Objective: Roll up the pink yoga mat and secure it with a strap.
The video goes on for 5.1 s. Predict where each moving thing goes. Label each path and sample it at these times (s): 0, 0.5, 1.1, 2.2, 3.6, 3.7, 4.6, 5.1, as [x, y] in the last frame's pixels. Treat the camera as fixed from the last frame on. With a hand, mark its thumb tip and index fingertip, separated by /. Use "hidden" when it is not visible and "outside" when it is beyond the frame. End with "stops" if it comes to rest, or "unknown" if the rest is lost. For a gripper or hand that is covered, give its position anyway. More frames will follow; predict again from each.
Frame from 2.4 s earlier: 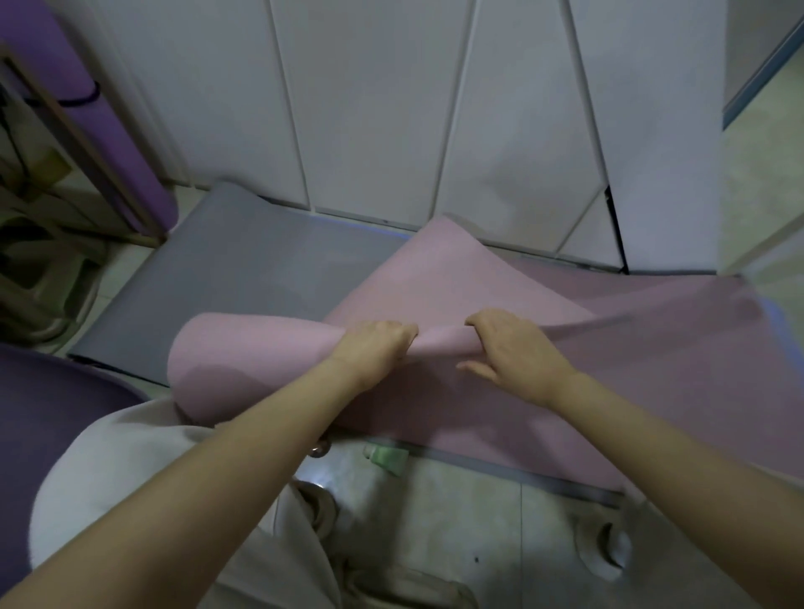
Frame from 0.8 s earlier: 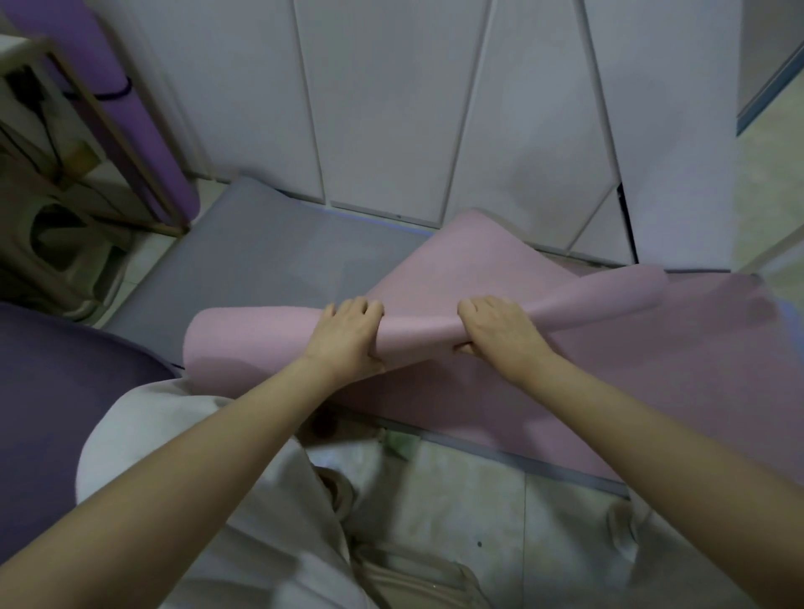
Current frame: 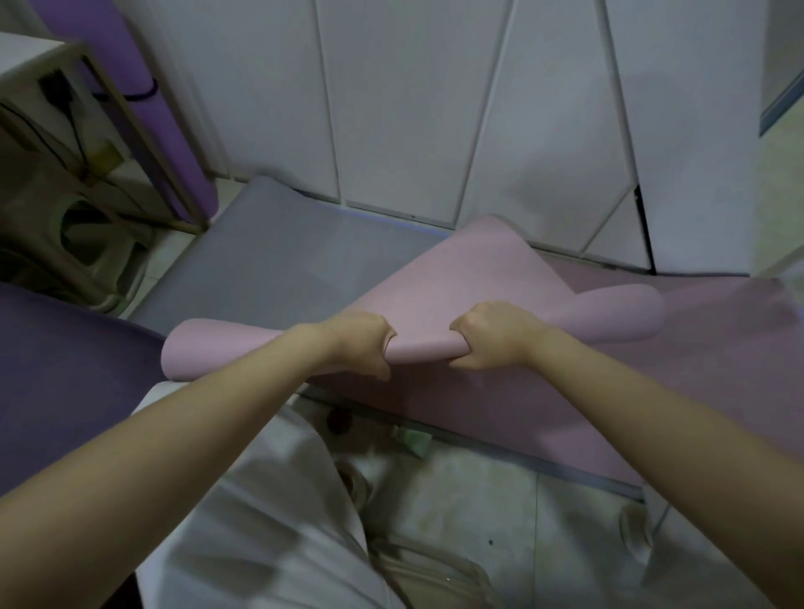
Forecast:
pink yoga mat: [430, 343] [445, 358] [453, 369] [449, 357] [455, 360] [452, 360] [463, 362] [464, 366]
left hand: [386, 371]/[380, 355] [432, 373]/[425, 345] [419, 404]/[415, 374] [391, 384]/[405, 350] [410, 384]/[417, 352] [413, 385]/[420, 355] [419, 390]/[426, 361] [423, 390]/[423, 358]
right hand: [445, 353]/[456, 335] [448, 372]/[452, 357] [469, 379]/[470, 355] [482, 361]/[475, 349] [478, 381]/[475, 345] [482, 380]/[475, 341] [488, 386]/[484, 348] [485, 392]/[484, 350]

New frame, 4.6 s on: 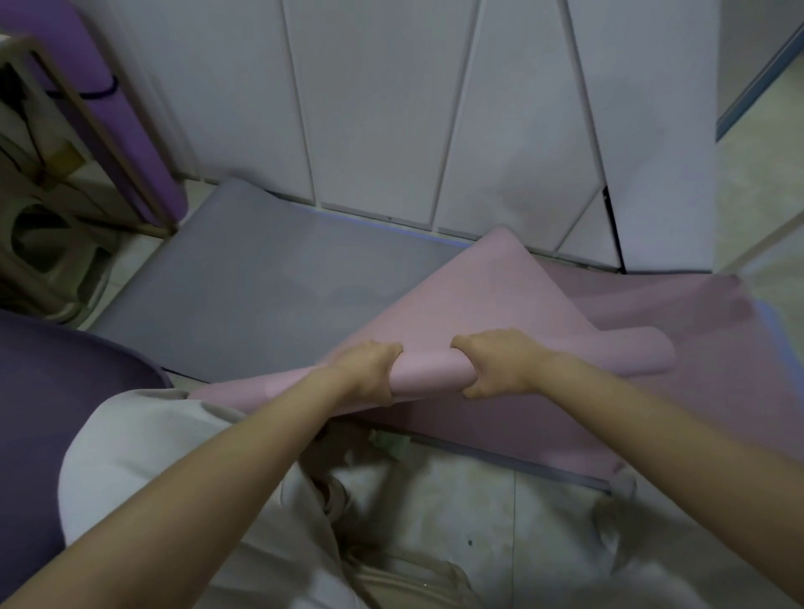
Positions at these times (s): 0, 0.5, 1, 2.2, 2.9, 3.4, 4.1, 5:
pink yoga mat: [435, 364] [435, 369] [437, 372] [456, 371] [466, 374] [465, 374] [470, 381] [467, 393]
left hand: [391, 394]/[398, 365] [395, 394]/[395, 361] [405, 407]/[410, 373] [426, 411]/[433, 372] [445, 407]/[435, 361] [441, 410]/[445, 367] [448, 416]/[450, 368] [454, 429]/[447, 374]
right hand: [459, 388]/[455, 350] [457, 394]/[456, 352] [465, 398]/[456, 350] [484, 401]/[477, 344] [479, 409]/[472, 367] [489, 398]/[481, 346] [495, 417]/[481, 360] [483, 432]/[485, 388]

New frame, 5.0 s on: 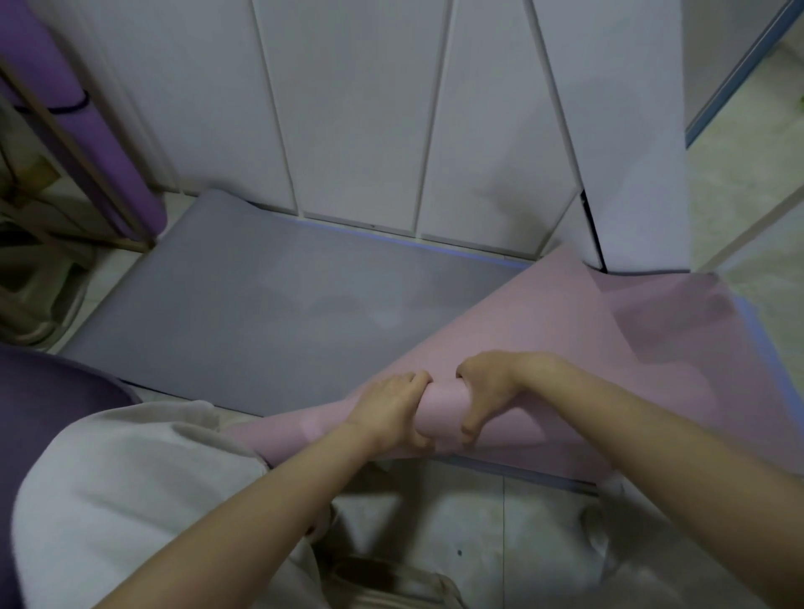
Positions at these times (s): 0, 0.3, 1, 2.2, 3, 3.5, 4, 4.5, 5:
pink yoga mat: [446, 402] [445, 396] [460, 411] [464, 417] [466, 415] [474, 420] [481, 413] [490, 402] [483, 338]
left hand: [434, 439]/[427, 383] [436, 431]/[431, 382] [448, 452]/[446, 386] [453, 456]/[452, 393] [453, 461]/[452, 393] [455, 456]/[462, 397] [464, 452]/[469, 375] [459, 433]/[474, 376] [415, 334]/[447, 314]
right hand: [462, 442]/[464, 396] [482, 417]/[464, 363] [481, 448]/[471, 397] [489, 450]/[478, 399] [495, 445]/[480, 374] [512, 448]/[490, 387] [502, 429]/[492, 369] [540, 432]/[512, 368] [498, 384]/[505, 326]

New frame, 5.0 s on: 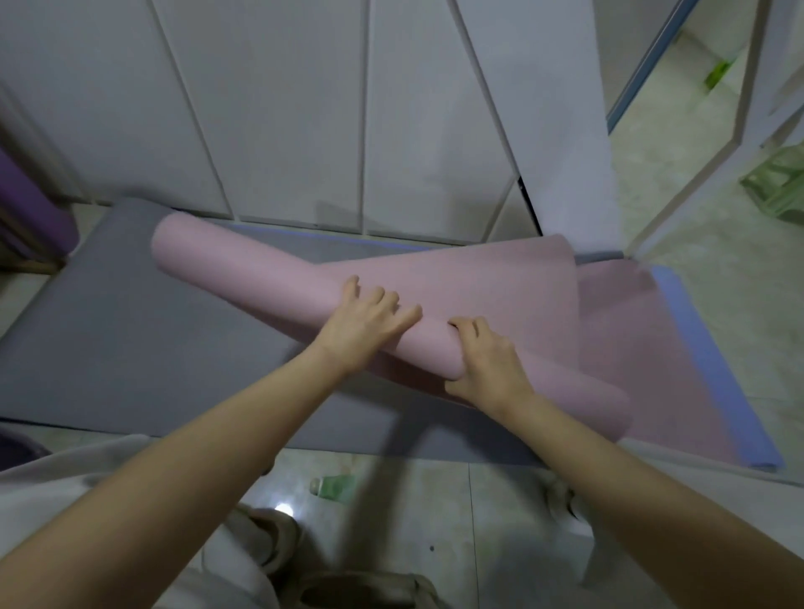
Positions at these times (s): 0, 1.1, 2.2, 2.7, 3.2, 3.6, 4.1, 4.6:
pink yoga mat: [430, 337] [456, 446] [463, 445] [472, 435] [426, 419] [415, 419] [406, 432] [405, 424]
left hand: [360, 340]/[391, 316] [417, 491]/[431, 425] [434, 482]/[445, 411] [437, 470]/[459, 413] [381, 447]/[406, 394] [371, 434]/[396, 384] [363, 469]/[374, 416] [357, 451]/[390, 386]
right hand: [449, 382]/[451, 322] [479, 479]/[473, 416] [480, 476]/[467, 416] [513, 498]/[498, 421] [432, 461]/[438, 400] [422, 455]/[426, 400] [436, 482]/[429, 410] [422, 454]/[416, 395]

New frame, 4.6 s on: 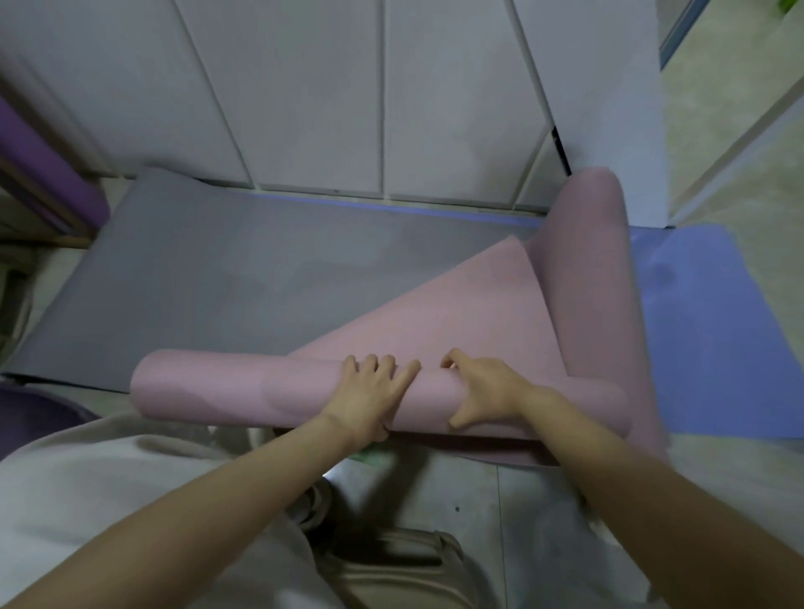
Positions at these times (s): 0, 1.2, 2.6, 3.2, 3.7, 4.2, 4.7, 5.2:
pink yoga mat: [430, 392] [428, 401] [446, 418] [442, 420] [457, 420] [470, 434] [462, 424] [485, 415]
left hand: [382, 418]/[414, 354] [396, 439]/[407, 369] [407, 460]/[424, 396] [424, 453]/[427, 383] [434, 457]/[447, 390] [441, 472]/[453, 401] [442, 455]/[458, 385] [466, 448]/[466, 376]
right hand: [446, 421]/[441, 362] [453, 428]/[428, 368] [494, 471]/[469, 392] [455, 446]/[445, 382] [495, 452]/[474, 389] [487, 468]/[489, 411] [508, 461]/[493, 412] [507, 443]/[494, 377]

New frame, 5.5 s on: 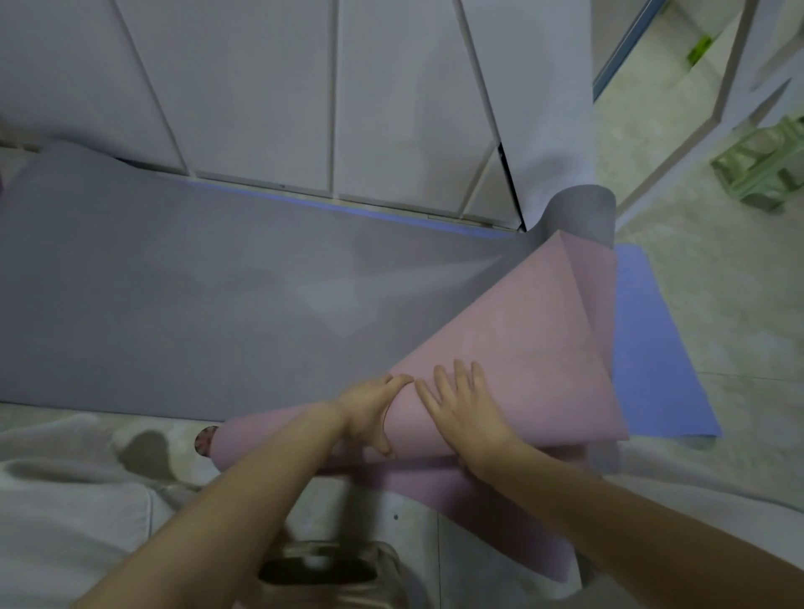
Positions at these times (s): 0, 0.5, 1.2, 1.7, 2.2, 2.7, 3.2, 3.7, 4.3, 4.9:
pink yoga mat: [412, 421] [427, 407] [433, 400] [450, 403] [431, 409] [402, 351] [382, 205] [332, 285] [352, 420] [328, 511]
left hand: [393, 450]/[411, 374] [415, 454]/[405, 366] [418, 431]/[427, 359] [399, 455]/[395, 370] [395, 447]/[412, 377] [366, 396]/[366, 308] [296, 230]/[338, 132] [246, 307]/[292, 228] [280, 441]/[328, 372] [268, 513]/[324, 454]
right hand: [447, 422]/[420, 369] [454, 421]/[437, 358] [492, 440]/[475, 389] [500, 423]/[477, 344] [467, 396]/[439, 355] [467, 378]/[433, 307] [444, 263]/[439, 148] [385, 348]/[382, 261] [411, 438]/[390, 365] [361, 553]/[364, 459]

